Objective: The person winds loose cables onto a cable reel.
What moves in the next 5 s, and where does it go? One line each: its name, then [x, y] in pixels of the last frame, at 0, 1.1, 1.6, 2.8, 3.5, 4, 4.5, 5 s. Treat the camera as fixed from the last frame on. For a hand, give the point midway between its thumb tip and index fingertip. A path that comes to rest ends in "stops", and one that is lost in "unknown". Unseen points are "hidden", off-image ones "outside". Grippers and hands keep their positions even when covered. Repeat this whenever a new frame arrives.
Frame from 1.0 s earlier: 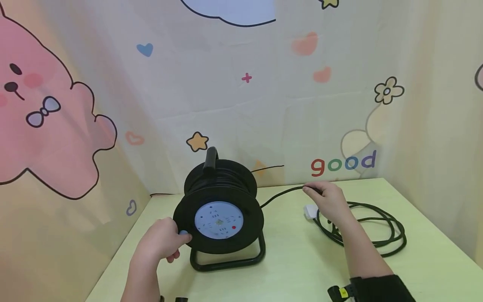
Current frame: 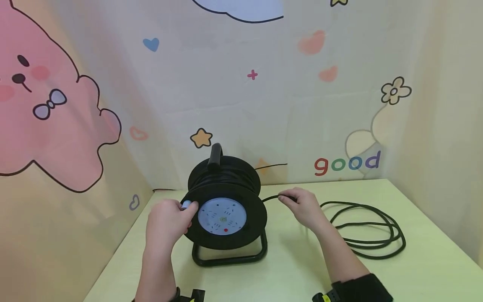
black cable with white plug: [359, 224] hidden [360, 222] [350, 222] [348, 221] [344, 215] [345, 209] [346, 210]

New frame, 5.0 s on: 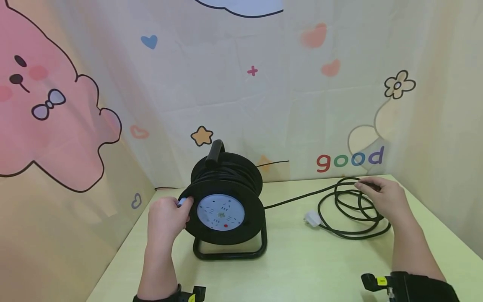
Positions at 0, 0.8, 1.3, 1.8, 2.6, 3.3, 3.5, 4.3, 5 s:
black cable with white plug: [349, 207] [347, 211] [346, 213] [344, 212] [333, 214] [333, 217] [328, 215] [333, 215] [356, 218]
left hand: [195, 204] [204, 192] [223, 192] [247, 201] [259, 215] stops
right hand: [353, 181] [333, 181] [319, 183] [299, 191] [276, 200] [293, 198] [307, 193] [334, 179] [349, 178]

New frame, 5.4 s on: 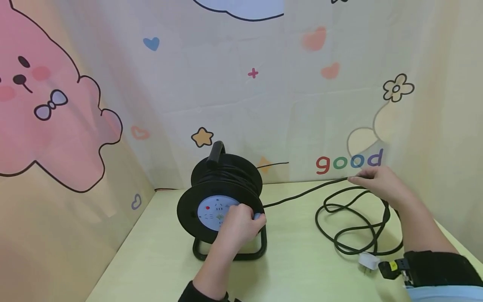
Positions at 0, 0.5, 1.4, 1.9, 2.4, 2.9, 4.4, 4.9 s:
black cable with white plug: [357, 220] [347, 220] [328, 221] [325, 219] [319, 217] [318, 214] [317, 220] [332, 220]
left hand: [258, 219] [258, 228] [243, 241] [232, 242] [221, 242] [212, 239] stops
right hand: [347, 179] [331, 181] [301, 188] [287, 189] [277, 191] [273, 196] [302, 191] [321, 178]

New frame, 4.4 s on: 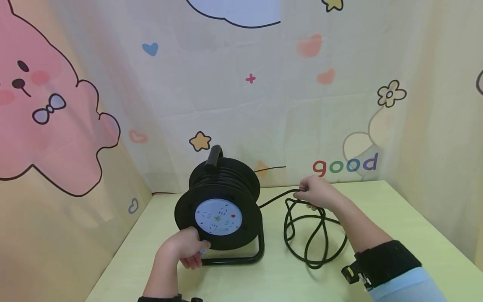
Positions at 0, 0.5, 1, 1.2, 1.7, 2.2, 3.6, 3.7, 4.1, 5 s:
black cable with white plug: [314, 223] [328, 223] [326, 219] [331, 217] [335, 203] [334, 202] [353, 215] [351, 214] [341, 217] [326, 221]
left hand: [211, 244] [211, 244] [212, 244] [213, 244] [214, 245] [215, 245] [204, 241] [202, 239] [193, 232] [185, 219]
right hand: [298, 194] [318, 181] [320, 176] [325, 180] [333, 169] [330, 170] [342, 181] [340, 181] [325, 182] [303, 184]

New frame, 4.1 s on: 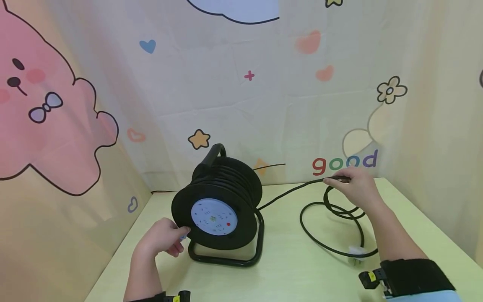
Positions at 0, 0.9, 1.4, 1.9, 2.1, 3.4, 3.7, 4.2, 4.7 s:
black cable with white plug: [341, 215] [326, 219] [321, 220] [312, 225] [312, 225] [317, 234] [316, 231] [327, 229] [345, 232]
left hand: [193, 230] [184, 218] [195, 201] [210, 196] stops
right hand: [325, 180] [303, 182] [285, 187] [274, 193] [273, 193] [308, 193] [314, 193] [325, 181] [338, 181]

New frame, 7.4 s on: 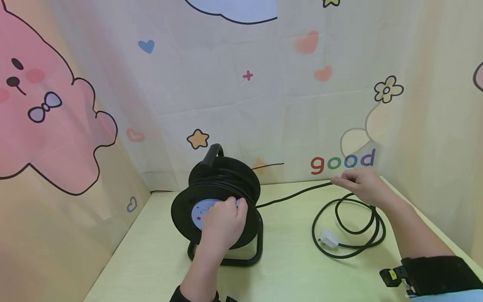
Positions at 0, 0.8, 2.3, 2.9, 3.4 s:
black cable with white plug: [349, 221] [339, 223] [321, 226] stops
left hand: [242, 205] [255, 213] [246, 236] [243, 239] [243, 238]
right hand: [338, 184] [323, 189] [276, 203] [280, 206] [313, 205]

